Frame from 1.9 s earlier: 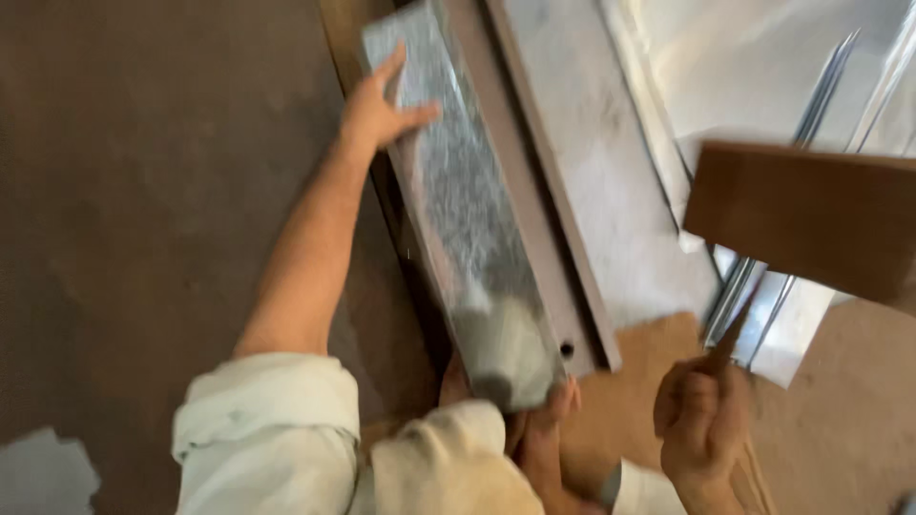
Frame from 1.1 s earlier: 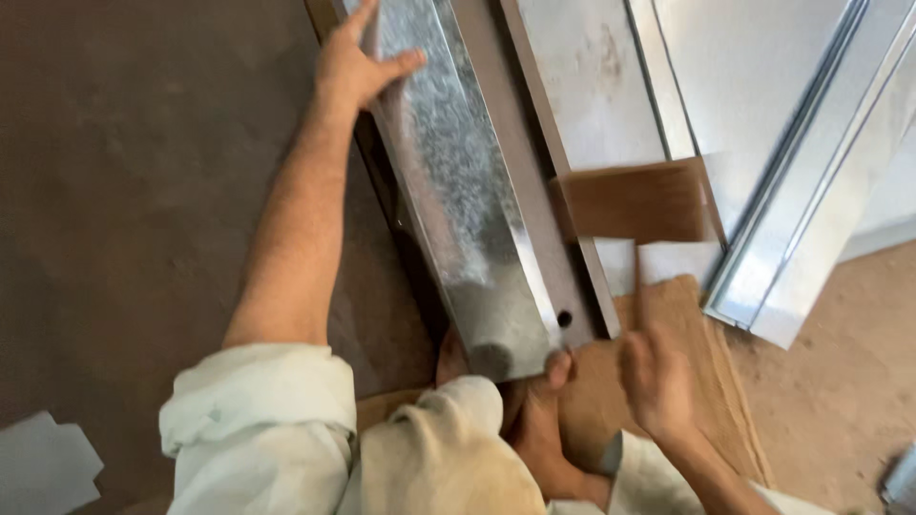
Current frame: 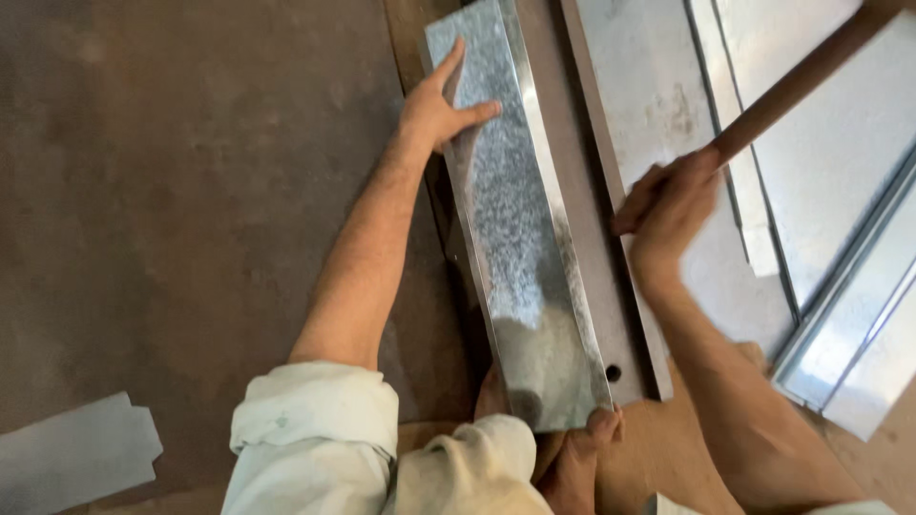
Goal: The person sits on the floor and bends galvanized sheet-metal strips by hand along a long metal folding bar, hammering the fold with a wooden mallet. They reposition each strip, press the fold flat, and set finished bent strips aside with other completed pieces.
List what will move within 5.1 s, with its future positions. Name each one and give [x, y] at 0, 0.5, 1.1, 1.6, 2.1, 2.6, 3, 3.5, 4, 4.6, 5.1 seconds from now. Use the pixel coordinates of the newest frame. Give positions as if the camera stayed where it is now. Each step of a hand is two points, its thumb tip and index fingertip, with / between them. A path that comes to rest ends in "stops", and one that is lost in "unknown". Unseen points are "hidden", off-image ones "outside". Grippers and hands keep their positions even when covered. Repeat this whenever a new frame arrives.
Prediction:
galvanized sheet-metal strip: [515, 215] [517, 226] [515, 225] [509, 223] [506, 218] [484, 145] [484, 173] [480, 160] [482, 175] [494, 168] outside
wooden mallet: [844, 40] outside [725, 60] [602, 212] outside [773, 209] [863, 250] [710, 269] [690, 323] [649, 196] [689, 247]
left hand: [499, 110]/[459, 26] [499, 117]/[462, 26] [498, 142]/[465, 76] [508, 202]/[476, 129] [521, 285]/[481, 199] [509, 230]/[468, 134] [509, 234]/[466, 136] [485, 201]/[449, 213] [489, 203]/[446, 213] [511, 193]/[477, 200] [613, 255]/[527, 197]
right hand: [683, 167]/[651, 193] [629, 86]/[608, 122] [666, 213]/[645, 228] [667, 311]/[648, 315] [837, 390]/[778, 403] [696, 358]/[667, 365] [700, 359]/[671, 378] [698, 394]/[698, 417] [679, 419]/[700, 405] [665, 334]/[681, 335] [641, 280]/[655, 250]

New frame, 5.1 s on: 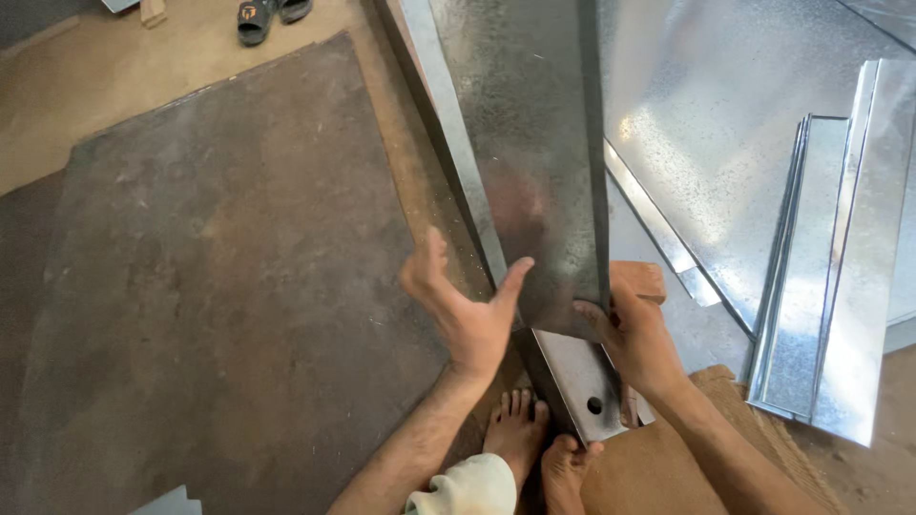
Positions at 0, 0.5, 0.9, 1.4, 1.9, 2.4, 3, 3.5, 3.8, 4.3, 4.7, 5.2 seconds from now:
galvanized sheet-metal strip: [522, 143] [493, 241] [495, 247] [507, 256] [507, 259] [505, 263] [502, 251] [512, 276] [525, 303] [530, 301] [521, 286] [528, 285]
wooden mallet: [635, 289] [635, 289] [635, 289] [659, 304] [664, 331] [685, 331] [607, 321] [617, 405] [588, 450] [585, 474] [566, 343] [508, 118]
left hand: [521, 277]/[460, 249] [518, 286]/[494, 296] [519, 289]/[501, 299] [519, 280]/[504, 294] [519, 279]/[505, 293] [518, 283]/[501, 292] [520, 280]/[497, 290] [534, 307]/[515, 321] [538, 328]/[519, 337] [461, 227]/[444, 226] [446, 199]/[446, 195] [453, 205]/[451, 198]
right hand: [573, 310]/[579, 288] [549, 320]/[561, 328] [625, 344]/[651, 340] [686, 424]/[693, 429] [711, 493]/[699, 497] [671, 457]/[674, 469] [650, 441]/[663, 447] outside outside outside [612, 458]/[628, 439] [564, 242]/[566, 255]

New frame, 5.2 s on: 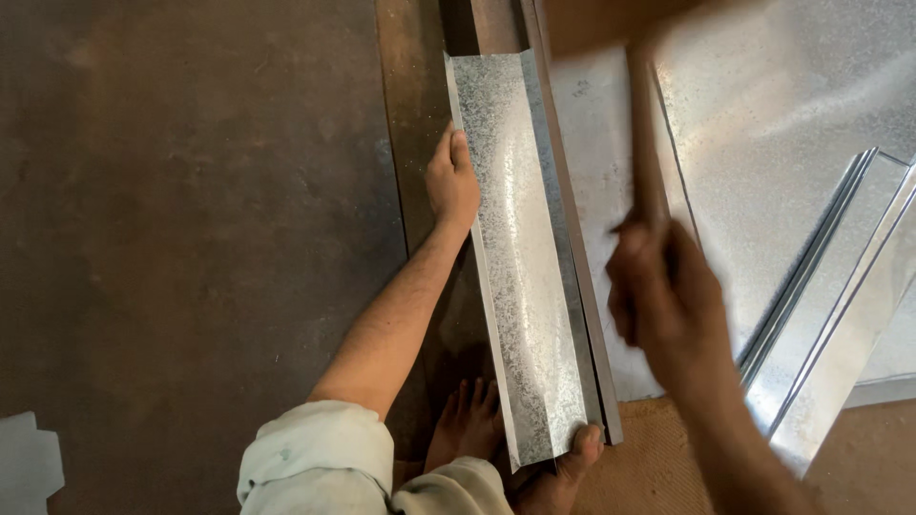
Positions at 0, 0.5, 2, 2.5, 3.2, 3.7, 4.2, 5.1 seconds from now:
wooden mallet: [637, 43] [565, 4] [655, 180] [683, 139] [855, 314] [594, 258] [698, 388] [587, 278]
left hand: [458, 127]/[453, 113] [458, 138]/[449, 115] [464, 146]/[454, 122] [465, 149]/[456, 127] [462, 138]/[452, 119] [461, 136]/[453, 114] [462, 133]/[452, 115] [456, 128]/[447, 108]
right hand: [632, 251]/[617, 259] [554, 137]/[569, 154] [604, 283]/[604, 282] [620, 290]/[616, 302] [686, 337]/[663, 352] [633, 373]/[628, 370] [640, 455]/[634, 450] [598, 387]/[606, 382]

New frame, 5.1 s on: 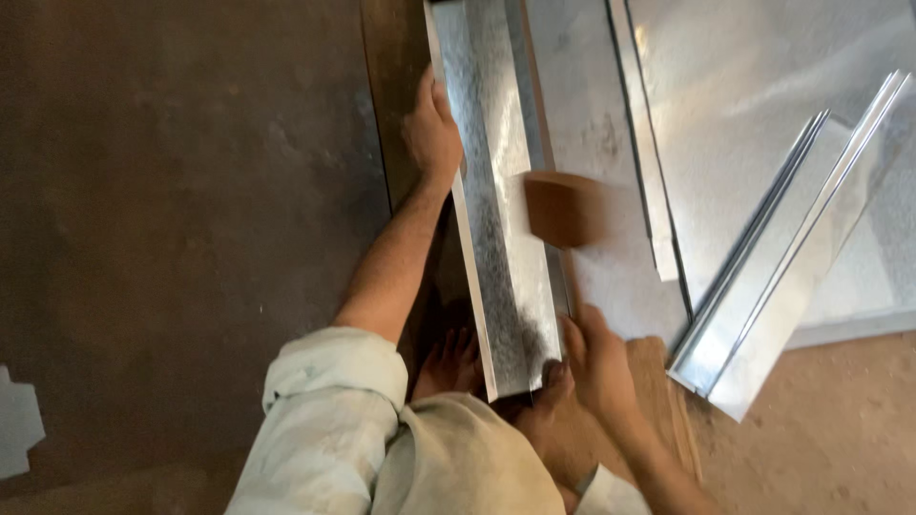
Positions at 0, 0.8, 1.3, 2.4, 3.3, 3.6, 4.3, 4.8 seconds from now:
galvanized sheet-metal strip: [497, 193] [494, 200] [495, 161] [477, 191] [483, 203] [482, 217] [489, 235] [480, 198]
wooden mallet: [565, 232] [525, 365] [684, 349] [728, 366] [567, 380] [503, 404] [609, 311] [563, 296]
left hand: [438, 78]/[428, 58] [511, 200]/[447, 182] [508, 186]/[468, 167] [480, 170]/[453, 156] [490, 202]/[449, 196] [482, 209]/[456, 203] [439, 117]/[445, 113] [442, 124]/[445, 134]
right hand: [574, 334]/[581, 331] [534, 419]/[540, 421] [634, 459]/[618, 465] [608, 419]/[599, 427] [569, 513]/outside outside [585, 425]/[592, 432] [559, 398]/[563, 399]

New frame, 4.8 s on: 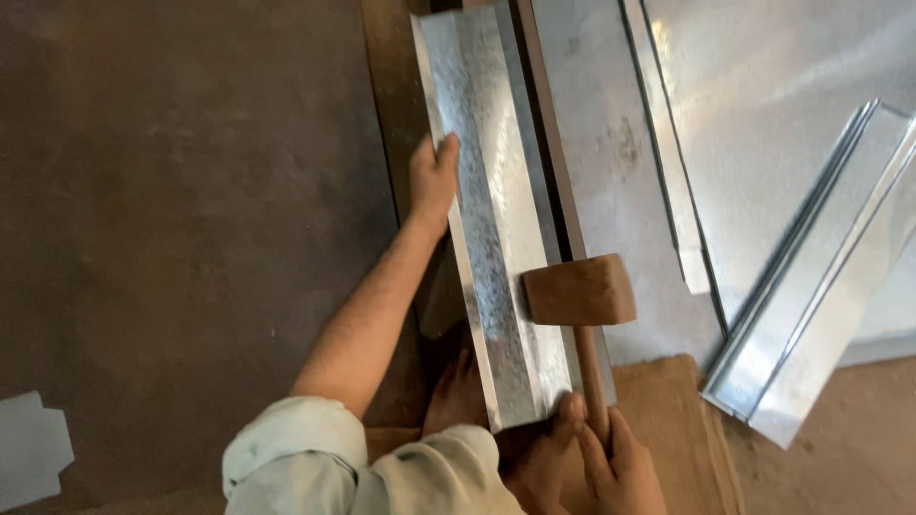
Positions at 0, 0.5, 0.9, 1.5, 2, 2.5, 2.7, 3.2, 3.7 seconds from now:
galvanized sheet-metal strip: [492, 212] [504, 225] [509, 240] [508, 228] [510, 226] [502, 221] [505, 227] [508, 244] [504, 258]
wooden mallet: [581, 312] outside outside [520, 20] [675, 105] [552, 40] [694, 115] [687, 182] [569, 231]
left hand: [450, 138]/[454, 147] [457, 141]/[464, 147] [461, 145]/[463, 144] [461, 145]/[465, 141] [465, 146]/[470, 161] [462, 147]/[459, 170] [462, 147]/[465, 155] [461, 155]/[463, 149] [451, 152]/[459, 136]
right hand: [580, 421]/[584, 422] [668, 178]/[649, 194] [536, 87]/[545, 102] [547, 146]/[564, 165] [613, 183]/[607, 198] [574, 197]/[573, 211] [600, 233]/[601, 241] [627, 326]/[622, 351] [593, 345]/[602, 348]

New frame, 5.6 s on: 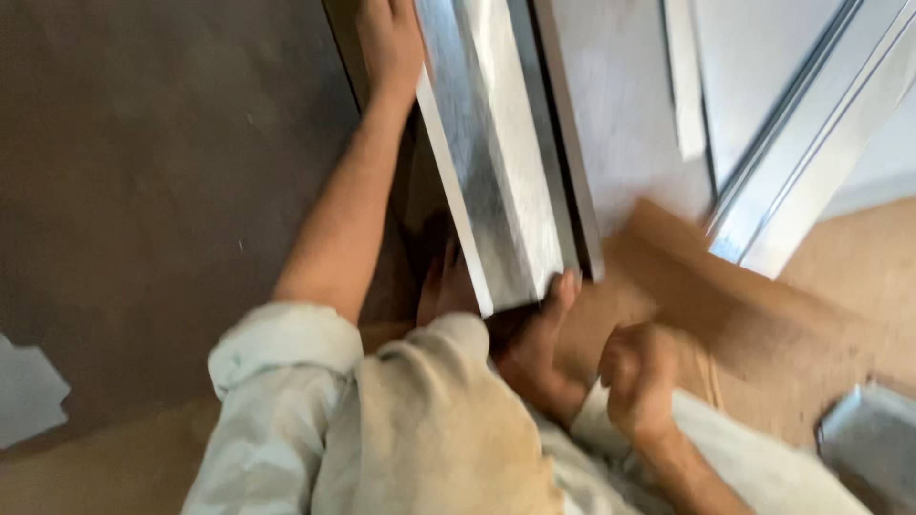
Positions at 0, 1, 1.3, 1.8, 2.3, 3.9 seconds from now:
galvanized sheet-metal strip: [487, 122] [477, 81] [468, 77] [460, 73] [373, 50] outside
wooden mallet: [708, 300] outside [662, 66] [578, 229] outside hidden
left hand: outside outside outside outside [325, 109]/[350, 114] outside
right hand: [597, 351]/[598, 340] [575, 3]/[574, 27] [610, 212]/[606, 229] [584, 328]/[589, 318] [851, 153]/[813, 157] [577, 326]/[563, 287]

